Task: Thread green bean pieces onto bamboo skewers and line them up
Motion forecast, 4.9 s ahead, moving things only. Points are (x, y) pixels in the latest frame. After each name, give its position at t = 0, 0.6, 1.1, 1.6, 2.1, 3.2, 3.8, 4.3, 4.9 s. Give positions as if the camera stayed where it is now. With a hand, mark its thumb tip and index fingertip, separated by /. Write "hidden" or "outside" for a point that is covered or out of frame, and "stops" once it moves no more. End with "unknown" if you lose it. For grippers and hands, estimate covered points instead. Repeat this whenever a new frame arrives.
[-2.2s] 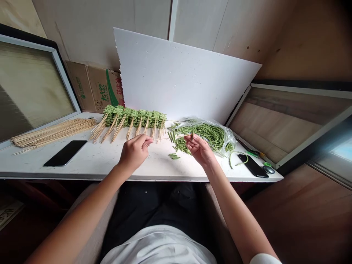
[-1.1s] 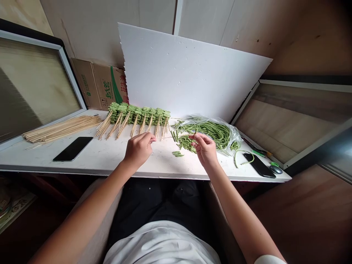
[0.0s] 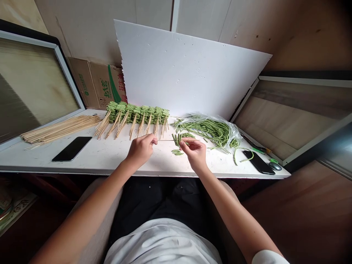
green bean piece: (180, 139) (174, 133) (175, 136) (179, 138) (180, 139) (181, 142) (179, 138) (179, 138) (176, 136)
left hand: (145, 144)/(154, 144) (147, 141)/(154, 141) (151, 139)/(155, 142) (153, 143)/(159, 144) (151, 145)/(160, 145) (156, 145)/(162, 147) (152, 144)/(159, 144) (153, 143)/(159, 144) (152, 140)/(156, 142)
right hand: (180, 142)/(181, 141) (187, 136)/(187, 134) (192, 138)/(192, 137) (178, 143)/(180, 142) (177, 143)/(180, 141) (181, 139)/(182, 140) (178, 142)/(179, 141) (178, 142)/(178, 141) (177, 154)/(174, 152)

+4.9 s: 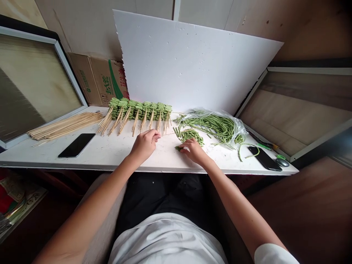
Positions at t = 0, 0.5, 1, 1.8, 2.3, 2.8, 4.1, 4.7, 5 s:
bamboo skewer with green bean pieces: (171, 133) (170, 134) (167, 127) (170, 131) (170, 131) (170, 132) (169, 133) (172, 135) (174, 136)
green bean piece: (180, 132) (179, 133) (175, 125) (179, 129) (179, 129) (179, 130) (178, 131) (181, 134) (183, 135)
green bean piece: hidden (179, 148) (191, 134) (197, 129) (197, 129) (197, 130) (195, 131) (187, 135) (186, 136)
left hand: (156, 136)/(159, 138) (155, 136)/(159, 139) (151, 130)/(154, 133) (154, 133)/(157, 136) (154, 133)/(157, 136) (154, 133)/(157, 136) (147, 137)/(156, 138) (150, 138)/(158, 139) (154, 136)/(161, 140)
right hand: (181, 150)/(178, 148) (182, 150)/(180, 149) (191, 133)/(189, 134) (200, 126)/(196, 128) (199, 127)/(195, 128) (198, 127)/(195, 129) (195, 129)/(193, 132) (189, 133)/(188, 135) (187, 134)/(187, 136)

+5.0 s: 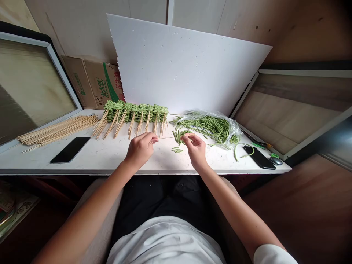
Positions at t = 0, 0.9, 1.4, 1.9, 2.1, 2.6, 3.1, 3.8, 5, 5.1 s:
bamboo skewer with green bean pieces: (170, 138) (164, 133) (164, 134) (163, 131) (166, 133) (167, 132) (167, 133) (166, 133) stops
green bean piece: (181, 137) (173, 133) (174, 133) (173, 130) (177, 130) hidden hidden hidden hidden hidden
green bean piece: hidden (176, 149) (176, 149) (193, 131) (194, 127) (192, 129) (193, 129) (193, 129) (191, 132) (191, 134)
left hand: (150, 139)/(157, 142) (147, 136)/(152, 138) (148, 137)/(152, 139) (147, 133)/(151, 136) (150, 134)/(153, 137) (151, 134)/(154, 137) (149, 136)/(154, 138) (148, 136)/(154, 138) (146, 138)/(154, 140) (147, 138)/(153, 141)
right hand: (183, 136)/(183, 137) (179, 147)/(175, 146) (178, 148)/(173, 148) (192, 131)/(190, 132) (194, 129)/(192, 126) (195, 129)/(192, 129) (194, 129)/(192, 129) (194, 129)/(193, 128) (191, 132)/(192, 132) (191, 132)/(191, 132)

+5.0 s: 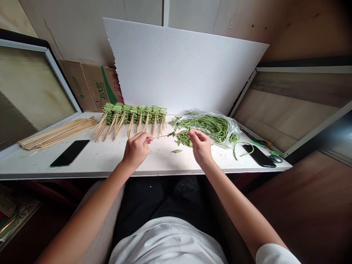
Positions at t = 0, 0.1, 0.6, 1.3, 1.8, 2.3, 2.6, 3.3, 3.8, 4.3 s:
green bean piece: (189, 132) (189, 134) (182, 138) (173, 132) (172, 131) hidden hidden hidden hidden hidden
green bean piece: hidden hidden hidden (176, 150) (177, 143) (189, 130) stops
right hand: (189, 132)/(189, 132) (188, 132)/(189, 132) (182, 136)/(184, 141) (178, 149)/(174, 148) (176, 145)/(175, 143) (192, 128)/(188, 130) stops

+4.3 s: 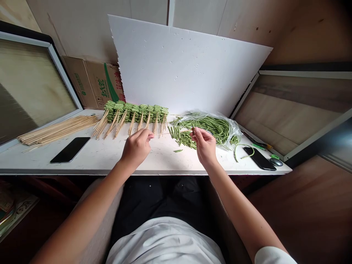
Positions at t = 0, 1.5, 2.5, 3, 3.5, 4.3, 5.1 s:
green bean piece: (194, 130) (192, 137) (172, 132) (171, 127) hidden hidden hidden
green bean piece: (179, 150) (179, 150) (178, 150) (189, 133) stops
right hand: (195, 128)/(192, 130) (193, 131)/(190, 135) (179, 150)/(177, 150) (188, 135)/(188, 132) (191, 132)/(188, 131) stops

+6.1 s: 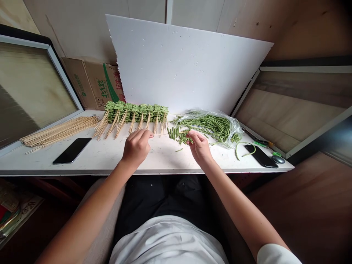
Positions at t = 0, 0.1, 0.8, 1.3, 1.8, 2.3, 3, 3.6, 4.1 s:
green bean piece: (188, 135) (187, 135) (183, 138) (180, 137) (177, 132) (178, 132) hidden hidden hidden
green bean piece: (179, 150) (179, 150) (179, 150) (179, 150) (179, 150) (181, 148) (192, 131) stops
right hand: (188, 132)/(189, 133) (188, 132)/(188, 134) (184, 135)/(184, 137) (178, 139)/(180, 138) (179, 148)/(178, 147) (182, 146)/(180, 149) (192, 131)/(189, 133) stops

